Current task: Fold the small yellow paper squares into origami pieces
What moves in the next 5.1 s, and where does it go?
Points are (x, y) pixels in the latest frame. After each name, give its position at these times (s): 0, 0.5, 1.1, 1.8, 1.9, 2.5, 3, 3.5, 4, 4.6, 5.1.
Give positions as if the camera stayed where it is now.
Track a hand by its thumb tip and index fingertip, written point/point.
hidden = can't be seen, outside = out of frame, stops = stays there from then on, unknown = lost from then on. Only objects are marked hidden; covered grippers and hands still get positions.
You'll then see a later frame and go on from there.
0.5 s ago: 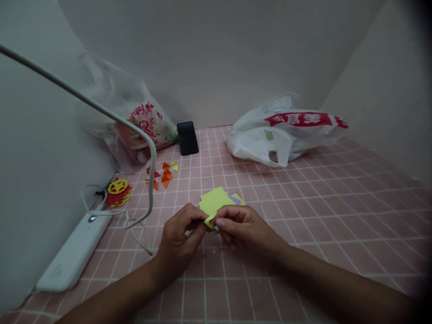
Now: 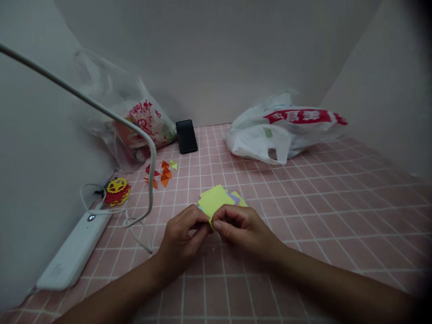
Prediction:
small folded yellow paper: (211, 222) (212, 221) (211, 221) (212, 222) (212, 221) (212, 215) (212, 211) (214, 216) (213, 215) (215, 224) (213, 227)
left hand: (207, 224)/(212, 229) (207, 223)/(211, 228) (206, 222)/(213, 228) (206, 224)/(212, 230) (205, 224)/(212, 228) (205, 220)/(209, 223) (201, 217)/(203, 219) (203, 220)/(210, 226) (205, 214)/(202, 214) (208, 214)/(206, 213) (208, 216)/(208, 215)
right hand: (213, 223)/(217, 233) (217, 224)/(220, 233) (213, 224)/(215, 231) (219, 226)/(218, 233) (220, 227)/(219, 234) (219, 217)/(222, 222) (219, 208)/(225, 212) (216, 215)/(220, 216) (216, 222)/(224, 236) (214, 217)/(222, 224) (211, 219)/(219, 229)

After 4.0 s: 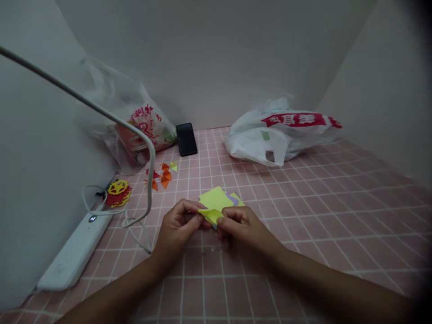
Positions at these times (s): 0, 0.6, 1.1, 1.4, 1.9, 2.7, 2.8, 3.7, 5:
small folded yellow paper: (211, 216) (214, 225) (211, 228) (210, 232) (210, 237) (210, 238) (209, 239) (207, 238) (204, 219)
left hand: (204, 215)/(201, 215) (207, 215)/(205, 214) (207, 216)/(207, 216) (208, 220)/(208, 218) (210, 220)/(209, 219) (212, 222)/(210, 224) (212, 223)/(210, 225) (207, 220)/(206, 225) (195, 216)/(197, 214)
right hand: (215, 223)/(223, 236) (212, 217)/(220, 224) (210, 219)/(218, 229) (208, 223)/(218, 231) (206, 224)/(218, 230) (209, 226)/(219, 230) (209, 226)/(218, 231) (207, 226)/(213, 226) (217, 213)/(221, 212)

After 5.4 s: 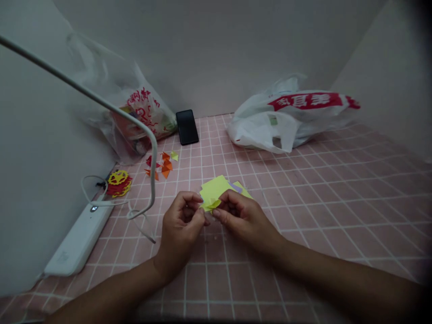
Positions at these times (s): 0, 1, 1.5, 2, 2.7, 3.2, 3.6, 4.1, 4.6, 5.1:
small folded yellow paper: (211, 204) (213, 208) (211, 216) (210, 217) stops
left hand: (204, 209)/(200, 203) (215, 217)/(205, 207) (207, 204)/(208, 201) (211, 205)/(212, 208) (213, 207)/(212, 210) (213, 207)/(213, 212) (212, 207)/(213, 214) (213, 208)/(210, 212) (213, 208)/(210, 215) (214, 209)/(211, 211)

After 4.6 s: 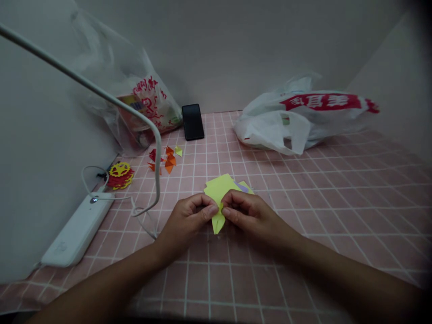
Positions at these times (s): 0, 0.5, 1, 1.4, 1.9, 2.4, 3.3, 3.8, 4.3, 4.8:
left hand: (221, 207)/(217, 214) (222, 208)/(218, 210) (222, 206)/(217, 213) (224, 209)/(219, 216) (223, 209)/(219, 214) (221, 209)/(222, 216) (221, 211)/(219, 218) (221, 211)/(218, 218) (223, 214)/(219, 218) (224, 219)/(220, 221)

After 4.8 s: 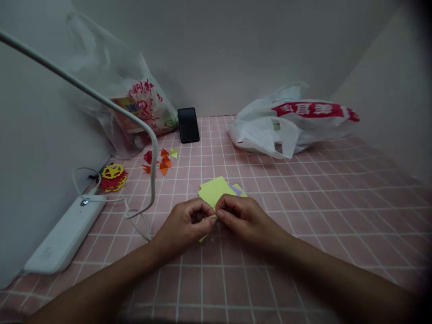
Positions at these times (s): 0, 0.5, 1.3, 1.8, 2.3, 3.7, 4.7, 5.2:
small folded yellow paper: (209, 229) (209, 222) (210, 217) (210, 218) (210, 217) (207, 208) (208, 218) (209, 220)
left hand: (217, 220)/(213, 223) (216, 213)/(215, 219) (212, 209)/(211, 211) (213, 209)/(211, 212) (212, 208)/(209, 211) (207, 207)/(202, 193) (211, 207)/(209, 210) (214, 210)/(211, 213)
right hand: (217, 213)/(220, 221) (217, 209)/(221, 219) (214, 210)/(219, 218) (214, 210)/(222, 217) (210, 212)/(220, 212) (214, 214)/(215, 203) (214, 212)/(217, 217) (215, 213)/(219, 222)

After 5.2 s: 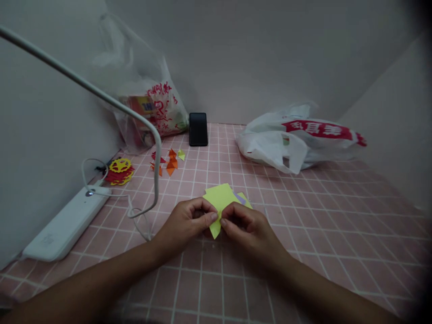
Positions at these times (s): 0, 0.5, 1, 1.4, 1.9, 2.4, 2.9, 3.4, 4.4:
small folded yellow paper: (215, 226) (211, 217) (217, 210) (217, 209) (218, 211) (218, 213) (220, 217) stops
left hand: (222, 216)/(217, 219) (217, 208)/(213, 211) (223, 219)/(219, 209) (220, 216)/(216, 203) (216, 214)/(225, 215) (219, 219)/(229, 219) (221, 220)/(229, 226) (219, 222)/(224, 230) (221, 215)/(213, 231)
right hand: (221, 219)/(225, 229) (217, 228)/(217, 227) (221, 218)/(226, 225) (222, 216)/(226, 217) (222, 217)/(222, 220) (222, 217)/(223, 220) (222, 217)/(228, 225) (222, 215)/(227, 222) (225, 209)/(231, 217)

